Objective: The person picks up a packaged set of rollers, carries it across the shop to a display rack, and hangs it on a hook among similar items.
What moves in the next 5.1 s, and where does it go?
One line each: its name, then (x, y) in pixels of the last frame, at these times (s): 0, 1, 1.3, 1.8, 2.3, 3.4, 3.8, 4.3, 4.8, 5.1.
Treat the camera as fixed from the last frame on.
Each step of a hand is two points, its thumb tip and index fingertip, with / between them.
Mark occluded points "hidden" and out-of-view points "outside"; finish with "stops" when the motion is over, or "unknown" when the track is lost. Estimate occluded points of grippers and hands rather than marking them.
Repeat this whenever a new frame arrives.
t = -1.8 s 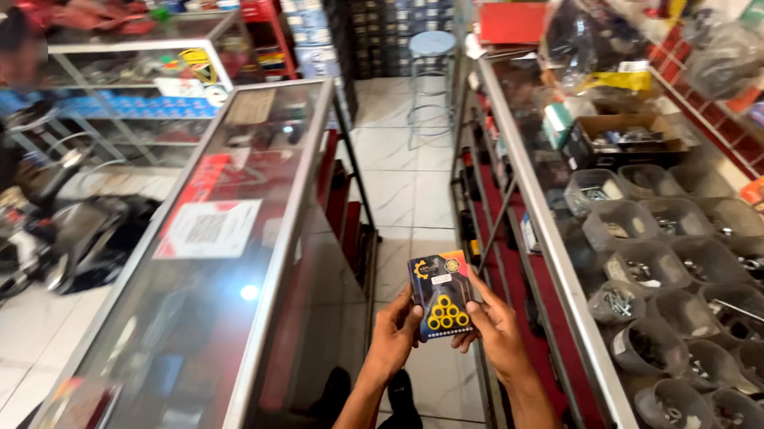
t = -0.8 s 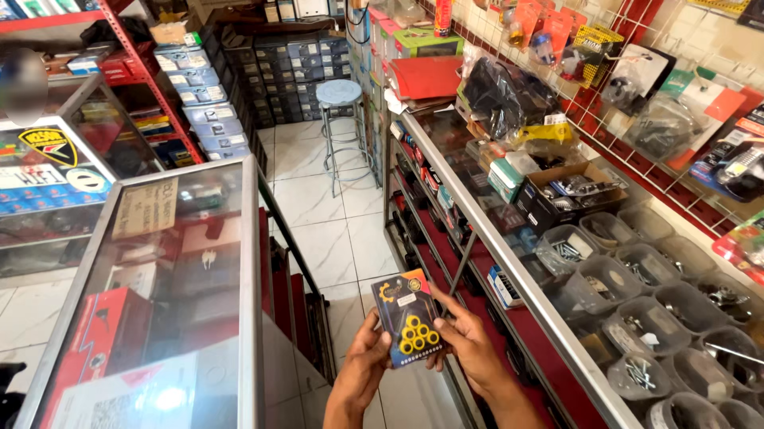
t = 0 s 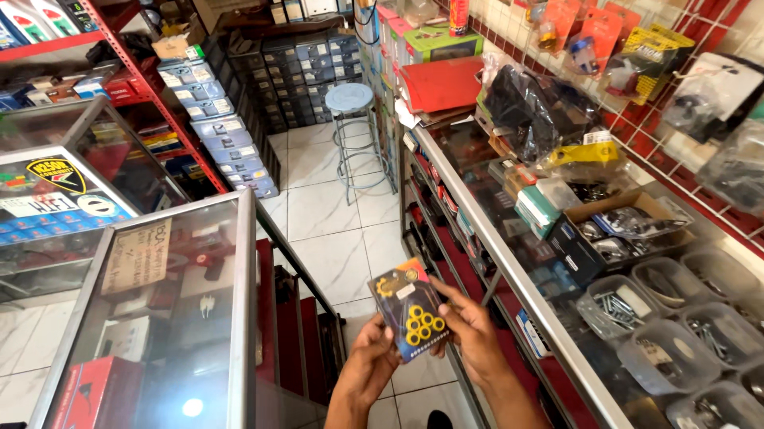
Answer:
blister pack of yellow rollers: (411, 310) (424, 199) (390, 169) (374, 135) (364, 108) (391, 52) (384, 43) (371, 30) (371, 34) (380, 24)
left hand: (392, 325)/(404, 306) (411, 208)/(418, 213) (376, 177)/(382, 187) (361, 145)/(367, 143) (352, 116)/(359, 118) (379, 51)/(383, 48) (372, 43)/(378, 42) (358, 40)/(365, 35) (360, 43)/(366, 39) (366, 29)/(373, 27)
right hand: (440, 306)/(429, 282) (444, 196)/(443, 181) (406, 168)/(411, 155) (386, 133)/(394, 120) (377, 102)/(379, 97) (404, 52)/(403, 55) (394, 42)/(393, 46) (378, 26)/(380, 29) (377, 28)/(380, 32) (386, 23)/(389, 25)

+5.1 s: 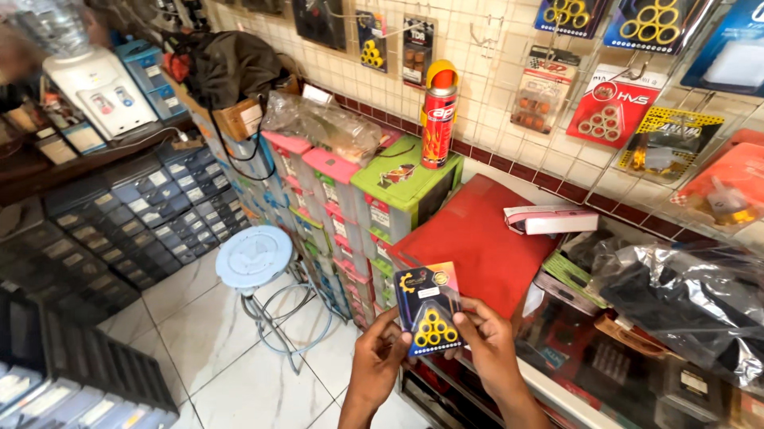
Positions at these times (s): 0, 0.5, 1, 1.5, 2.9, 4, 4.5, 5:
blister pack of yellow rollers: (430, 309) (443, 226) (454, 191) (454, 161) (509, 55) outside outside outside
left hand: (409, 335)/(407, 308) (424, 245)/(428, 240) (440, 202)/(445, 198) (441, 148)/(448, 150) (513, 35)/(512, 40) outside outside outside
right hand: (458, 315)/(449, 303) (466, 232)/(460, 223) (473, 202)/(471, 197) (473, 174)/(473, 168) (529, 75)/(534, 66) outside outside outside

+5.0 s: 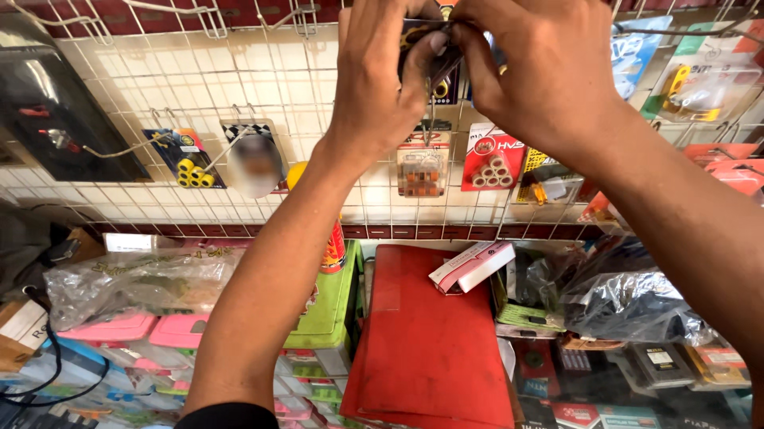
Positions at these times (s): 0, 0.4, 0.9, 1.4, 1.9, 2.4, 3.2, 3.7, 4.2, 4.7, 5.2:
blister pack of yellow rollers: (432, 45) (446, 41) (449, 27) (488, 103) (481, 98) (481, 97) (447, 91) (429, 94) (425, 86) (426, 76) (419, 59)
left hand: (439, 32)/(428, 14) (435, 35)/(432, 10) (449, 16)/outside (453, 43)/(436, 32) (488, 24)/(483, 8) (471, 28)/(473, 16) (444, 12)/(445, 22) (454, 16)/(434, 16) (428, 29)/(425, 20) (413, 23)/(411, 17) (406, 15)/(401, 6)
right hand: (476, 32)/(470, 29) (476, 30)/(466, 21) (481, 26)/(482, 0) (501, 7)/(501, 34) outside/(499, 7) (497, 3)/(488, 8) outside/(458, 5) (462, 32)/(458, 26) (443, 138)/(445, 97) (428, 129)/(433, 124) (423, 131)/(424, 124)

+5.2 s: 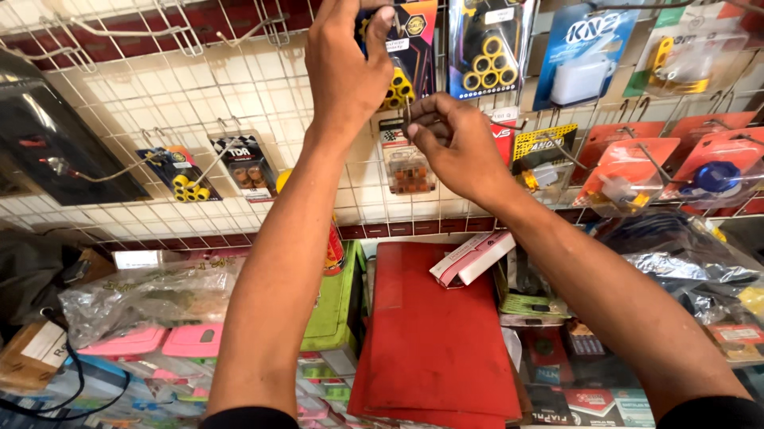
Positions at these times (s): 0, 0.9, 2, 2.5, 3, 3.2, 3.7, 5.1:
blister pack of yellow rollers: (401, 55) (399, 15) (417, 9) (414, 7) (405, 17) (404, 16) (402, 9) (391, 14)
left hand: (385, 12)/(380, 3) outside outside (392, 0)/outside (385, 80)/(431, 33) (388, 79)/(429, 35) (393, 76)/(421, 24) (385, 180)/(406, 135)
right hand: (409, 127)/(410, 119) (415, 69)/(378, 25) (424, 54)/(404, 9) (443, 68)/outside (518, 69)/(485, 22) (508, 78)/(478, 27) (498, 57)/(479, 1) (474, 174)/(452, 130)

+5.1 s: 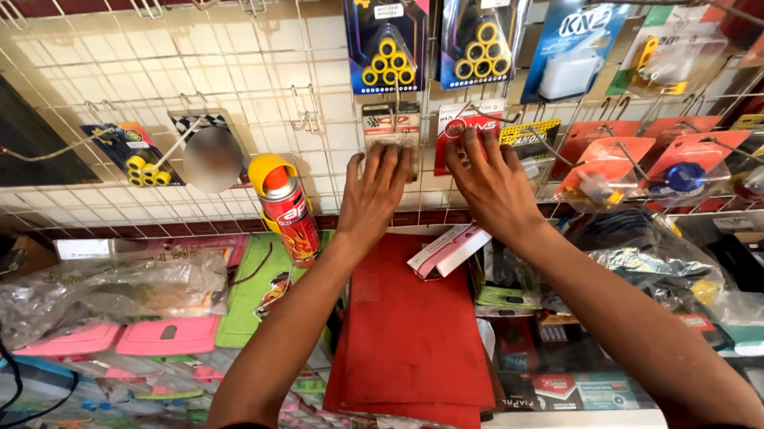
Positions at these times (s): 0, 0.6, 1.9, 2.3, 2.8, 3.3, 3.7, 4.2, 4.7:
left hand: (383, 193)/(403, 147) (392, 184)/(402, 148) (469, 166)/(491, 129) (472, 156)/(487, 128) (430, 201)/(443, 161) (325, 325)/(301, 297) outside outside outside
right hand: (475, 184)/(453, 141) (464, 175)/(452, 150) (574, 85)/(561, 32) (581, 72)/(565, 27) (574, 141)/(569, 81) (381, 343)/(357, 303) outside outside outside

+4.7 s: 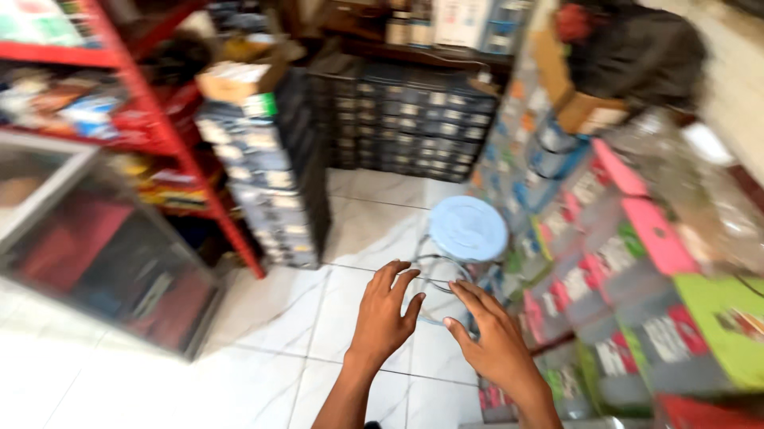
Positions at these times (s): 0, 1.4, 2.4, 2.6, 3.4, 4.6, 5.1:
left hand: (422, 295)/(417, 271) outside unknown
right hand: (446, 321)/(453, 282) outside unknown

